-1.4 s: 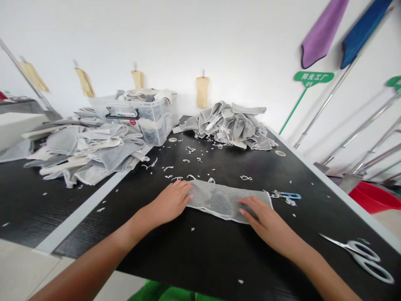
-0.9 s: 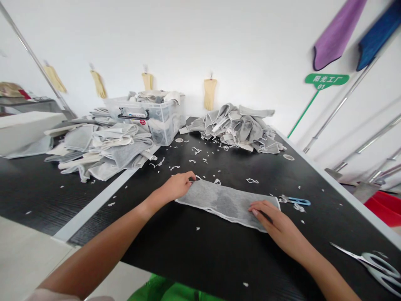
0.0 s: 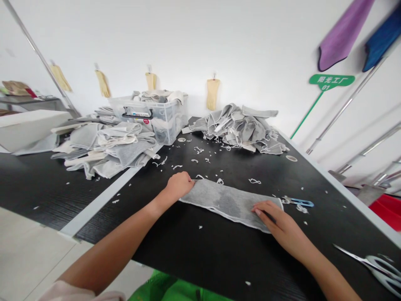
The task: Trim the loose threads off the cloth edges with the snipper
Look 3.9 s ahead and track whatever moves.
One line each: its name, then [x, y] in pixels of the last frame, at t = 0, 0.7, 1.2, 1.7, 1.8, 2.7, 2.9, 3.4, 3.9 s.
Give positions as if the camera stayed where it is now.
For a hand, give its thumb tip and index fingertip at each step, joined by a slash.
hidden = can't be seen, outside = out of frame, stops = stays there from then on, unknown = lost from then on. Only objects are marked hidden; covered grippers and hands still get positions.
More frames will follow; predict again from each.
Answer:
gray cloth with white edging: [229, 203] [230, 203] [230, 202] [232, 203] [232, 202] [236, 202] [239, 204] [224, 198] [208, 192]
left hand: [194, 181]/[191, 183] [199, 179]/[196, 175] [196, 174]/[196, 167] [215, 197]/[218, 182] [213, 198]/[215, 183] [203, 187]/[201, 172] [202, 185]/[200, 171] [187, 172]/[186, 165] [185, 171]/[187, 173]
right hand: [258, 212]/[252, 212] [258, 211]/[252, 213] [258, 211]/[253, 212] [258, 213]/[253, 201] [260, 213]/[253, 200] [273, 213]/[283, 221] [272, 211]/[278, 217] [244, 182]/[245, 179] [202, 172]/[202, 169]

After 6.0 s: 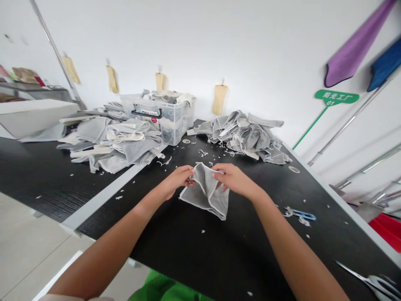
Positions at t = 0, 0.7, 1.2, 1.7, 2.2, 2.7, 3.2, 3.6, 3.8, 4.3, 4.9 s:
gray cloth with white edging: [206, 191] [223, 165] [249, 128] [255, 148] [268, 171] [239, 159] [226, 135] [238, 126] [241, 136] [250, 133] [249, 133]
left hand: [199, 171]/[197, 176] [194, 142]/[194, 141] [209, 63]/[209, 58] [218, 84]/[217, 84] [305, 93]/[289, 102] [289, 62]/[277, 74] [208, 38]/[205, 45] [207, 63]/[203, 64] [204, 63]/[197, 71] [208, 73]/[203, 80] [204, 75]/[201, 84]
right hand: [212, 176]/[209, 176] [264, 140]/[261, 139] [343, 62]/[345, 49] [335, 59]/[330, 64] [285, 87]/[283, 89] [256, 137]/[251, 137] [278, 153]/[268, 149] [303, 126]/[300, 127] [323, 128]/[310, 129] [343, 108]/[329, 118] [347, 106]/[335, 115]

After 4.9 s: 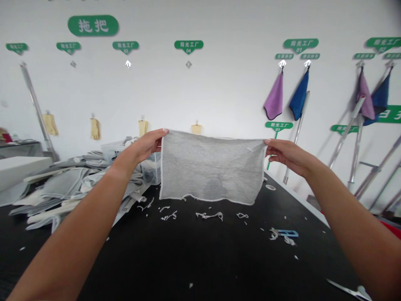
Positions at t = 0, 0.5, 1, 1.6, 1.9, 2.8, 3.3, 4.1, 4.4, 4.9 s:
gray cloth with white edging: [212, 167] [212, 165] [219, 165] [210, 160] [207, 156] [220, 234] [218, 234] [216, 248] [217, 251] [216, 247]
left hand: [170, 132]/[171, 136] [167, 132]/[167, 137] [171, 131]/[170, 137] [164, 121]/[164, 125] [158, 121]/[159, 125] [166, 183]/[166, 188] [180, 195]/[180, 196] [164, 245]/[168, 249] [178, 222]/[180, 220] [176, 220]/[177, 221]
right hand: [264, 142]/[262, 147] [263, 143]/[260, 146] [270, 139]/[269, 141] [265, 135]/[267, 138] [263, 133]/[267, 136] [275, 193]/[276, 200] [260, 205]/[260, 207] [276, 251]/[280, 267] [259, 237]/[260, 238] [258, 232]/[258, 231]

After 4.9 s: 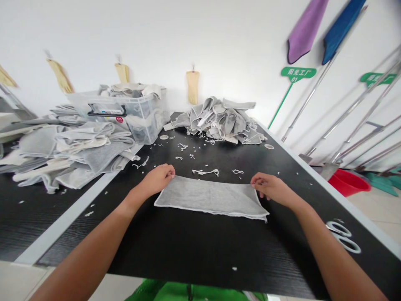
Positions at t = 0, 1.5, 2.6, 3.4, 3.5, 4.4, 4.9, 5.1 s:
gray cloth with white edging: [212, 197] [218, 198] [196, 197] [187, 199] [187, 197] [192, 194] [186, 196] [177, 207]
left hand: [172, 176]/[173, 177] [195, 198]/[194, 180] [178, 197]/[182, 191] [168, 188]/[166, 195] [166, 189]/[164, 196] [181, 207]/[188, 203] [176, 195]/[181, 200] [164, 186]/[167, 194]
right hand: [253, 186]/[252, 185] [251, 195]/[252, 189] [200, 172]/[205, 172] [182, 186]/[184, 189] [192, 182]/[195, 188] [201, 174]/[206, 178] [190, 177]/[195, 179] [170, 190]/[174, 192]

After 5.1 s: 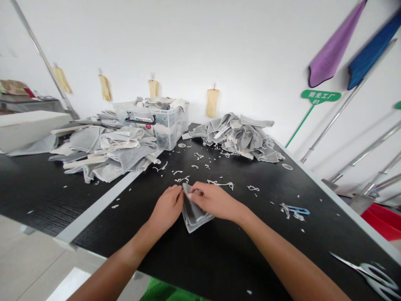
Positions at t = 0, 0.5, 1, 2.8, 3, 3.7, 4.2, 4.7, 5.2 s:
left hand: [185, 191]/[186, 200] [184, 195]/[184, 193] [192, 196]/[190, 195] [115, 125]/[101, 119] [135, 133]/[127, 132] [177, 160]/[181, 162] stops
right hand: [192, 196]/[194, 198] [200, 200]/[207, 204] [198, 196]/[198, 194] [205, 196]/[205, 200] [205, 196]/[205, 200] [223, 159]/[223, 161] [216, 139]/[217, 137] [212, 133]/[216, 131] [211, 132]/[212, 132]

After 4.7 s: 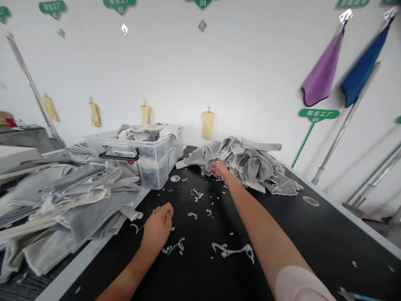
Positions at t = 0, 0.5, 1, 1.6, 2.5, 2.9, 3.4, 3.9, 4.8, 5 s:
gray cloth with loose corner threads: hidden hidden [210, 158] [215, 158] outside outside outside outside outside outside
left hand: [166, 213]/[170, 218] [167, 213]/[170, 219] [168, 213]/[171, 219] [168, 214]/[172, 221] [214, 250]/[224, 241] [292, 290]/[288, 286] [285, 294]/[285, 282] [283, 300]/[270, 287] [258, 262]/[261, 257] [260, 264]/[263, 259]
right hand: [212, 163]/[216, 159] [210, 162]/[211, 161] [207, 162]/[208, 160] [217, 157]/[212, 153] outside outside/[283, 269] [290, 296]/[270, 275] [287, 289]/[274, 280] [296, 266]/[293, 258] [315, 269]/[306, 258]

